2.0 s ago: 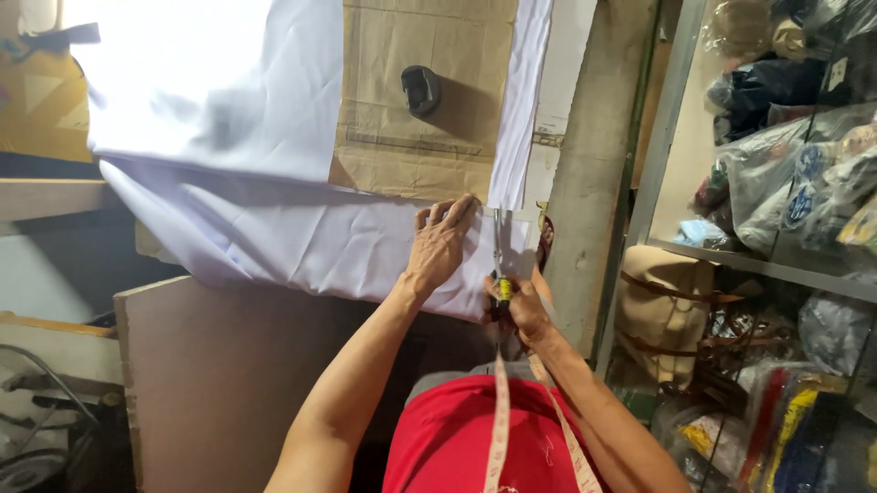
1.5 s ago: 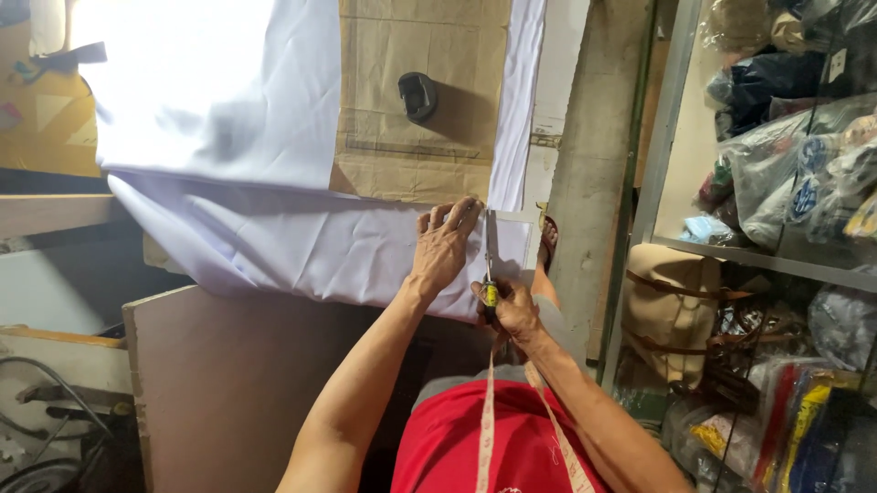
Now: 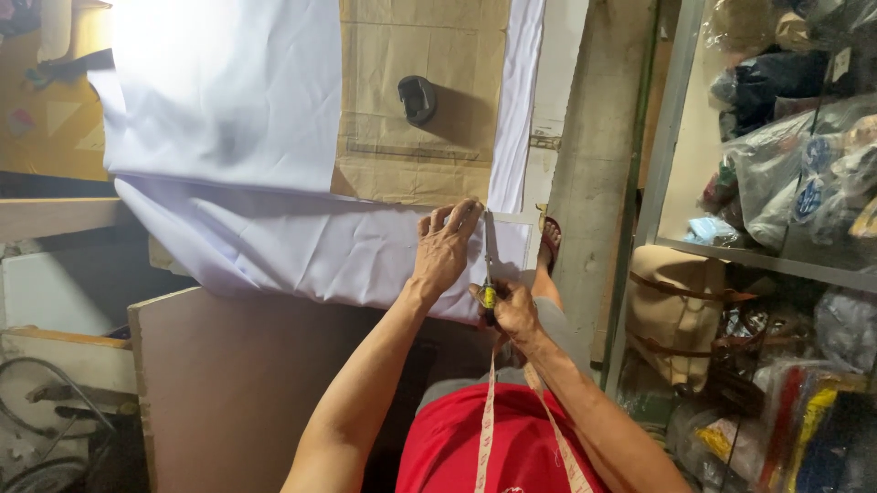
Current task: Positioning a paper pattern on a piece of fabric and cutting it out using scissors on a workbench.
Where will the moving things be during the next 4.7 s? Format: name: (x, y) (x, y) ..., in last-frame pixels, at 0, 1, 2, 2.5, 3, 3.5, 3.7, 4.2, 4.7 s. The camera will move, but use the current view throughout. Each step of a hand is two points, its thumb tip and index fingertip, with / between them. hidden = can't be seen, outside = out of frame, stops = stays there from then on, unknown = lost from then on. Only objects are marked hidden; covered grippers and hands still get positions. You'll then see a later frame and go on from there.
scissors with yellow and black handles: (489, 277) (567, 320) (694, 76) outside outside outside outside outside outside
left hand: (460, 240)/(479, 209) (467, 247)/(482, 214) (487, 221)/(479, 189) (496, 153)/(484, 128) outside outside outside outside outside
right hand: (469, 287)/(479, 295) (546, 342)/(561, 345) (676, 104)/(694, 109) outside outside outside outside outside outside

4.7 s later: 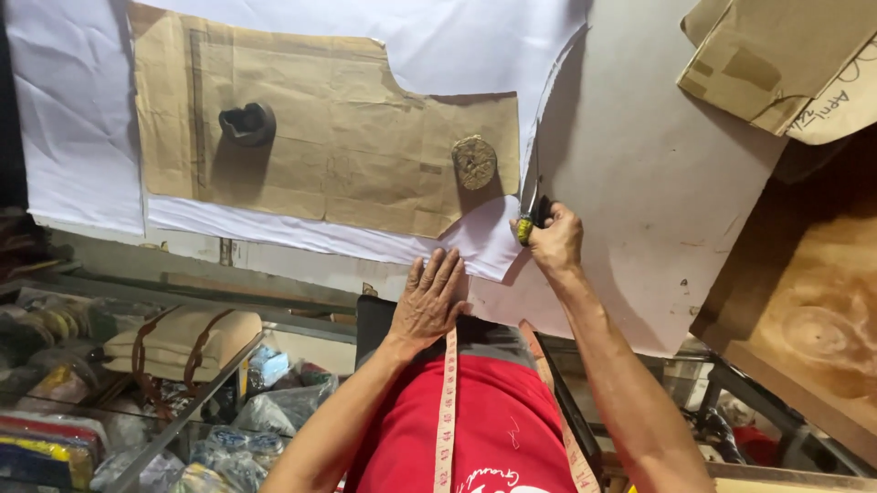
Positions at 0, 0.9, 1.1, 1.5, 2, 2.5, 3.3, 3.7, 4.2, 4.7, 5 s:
scissors with yellow and black handles: (532, 199) (558, 274) (541, 311) (507, 335) (514, 327) (499, 321) (506, 311) (510, 289) (520, 277) (534, 257) (534, 236)
left hand: (469, 301)/(465, 261) (477, 241)/(481, 236) (479, 241)/(480, 235) (480, 239)/(486, 234) (467, 268)/(466, 285) (498, 267)/(477, 296) (505, 272)/(478, 300) (501, 272)/(474, 301) (496, 269)/(474, 301) (499, 270)/(479, 296) (506, 268)/(485, 296)
right hand: (512, 226)/(526, 219) (520, 295)/(530, 285) (526, 341)/(524, 334) (512, 368)/(500, 362) (514, 349)/(504, 344) (509, 347)/(477, 345) (508, 327)/(488, 329) (510, 300)/(490, 307) (515, 284)/(502, 296) (525, 268)/(522, 281) (536, 245)/(525, 264)

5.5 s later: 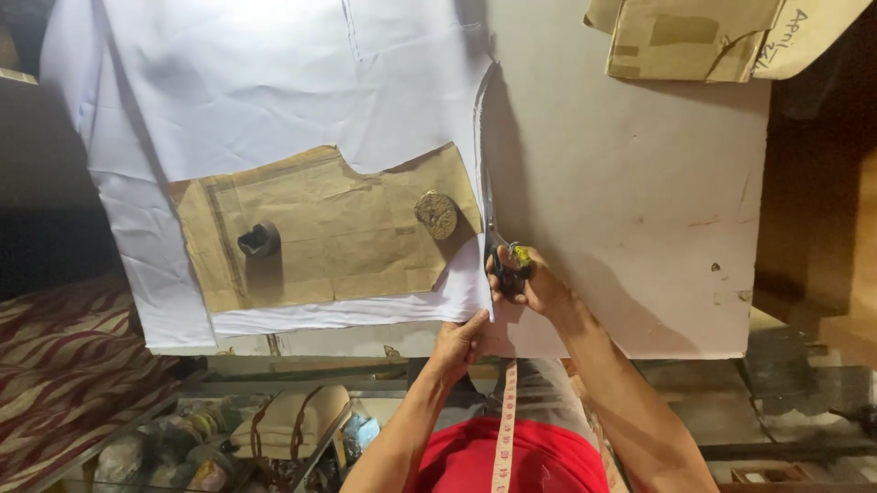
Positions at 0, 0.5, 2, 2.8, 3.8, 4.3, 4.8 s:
scissors with yellow and black handles: (495, 238) (575, 247) (613, 224) (611, 234) (639, 218) (614, 228) (585, 240)
left hand: (487, 305)/(473, 335) (525, 361)/(527, 352) (462, 349)/(432, 313) (463, 333)/(439, 305) (458, 333)/(458, 326) (556, 311)/(554, 310) (522, 320)/(512, 314)
right hand: (497, 244)/(494, 268) (556, 269)/(562, 280) (576, 285)/(612, 259) (574, 294)/(590, 289) (580, 279)/(610, 282) unknown

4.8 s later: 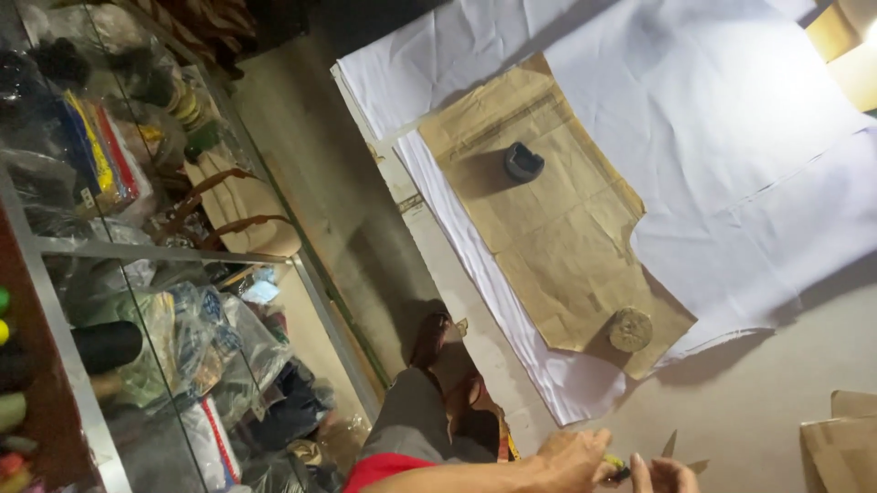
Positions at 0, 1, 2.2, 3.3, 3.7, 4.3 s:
black metal piston weight: (522, 162) (522, 156) (476, 119) stops
round brass-colored weight: (629, 330) hidden (636, 325) (736, 438) (736, 438) hidden
pale pink measuring tape: (482, 469) (482, 469) (482, 469) outside (486, 379) (396, 192)
left hand: (611, 468)/(598, 452) (459, 167)/(443, 127) (493, 254)/(490, 205) (530, 441)/(539, 439) (467, 365)/(463, 369) (406, 153)/(404, 155)
right hand: (636, 445)/(653, 454) (505, 170)/(528, 142) (607, 328)/(641, 301) outside (501, 406)/(515, 398) (399, 193)/(393, 203)

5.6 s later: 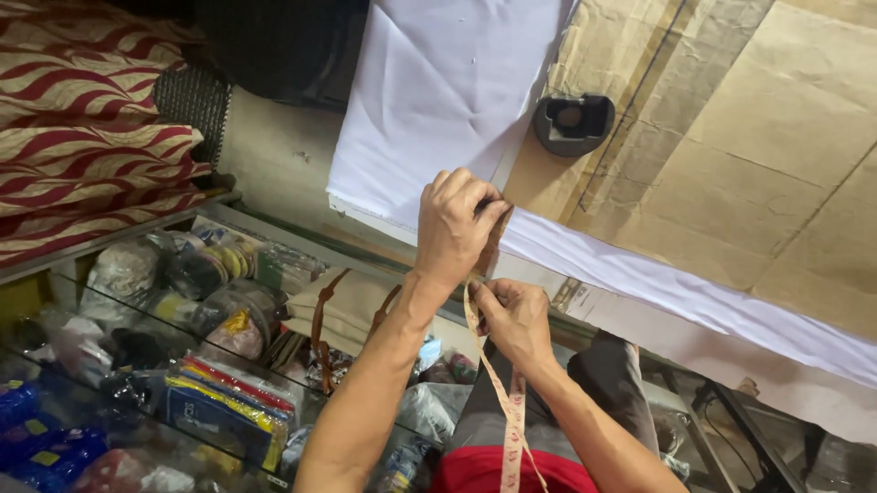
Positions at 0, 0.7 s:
pale pink measuring tape: (477, 315) (503, 336)
right hand: (474, 283)/(472, 302) (514, 317)/(514, 322)

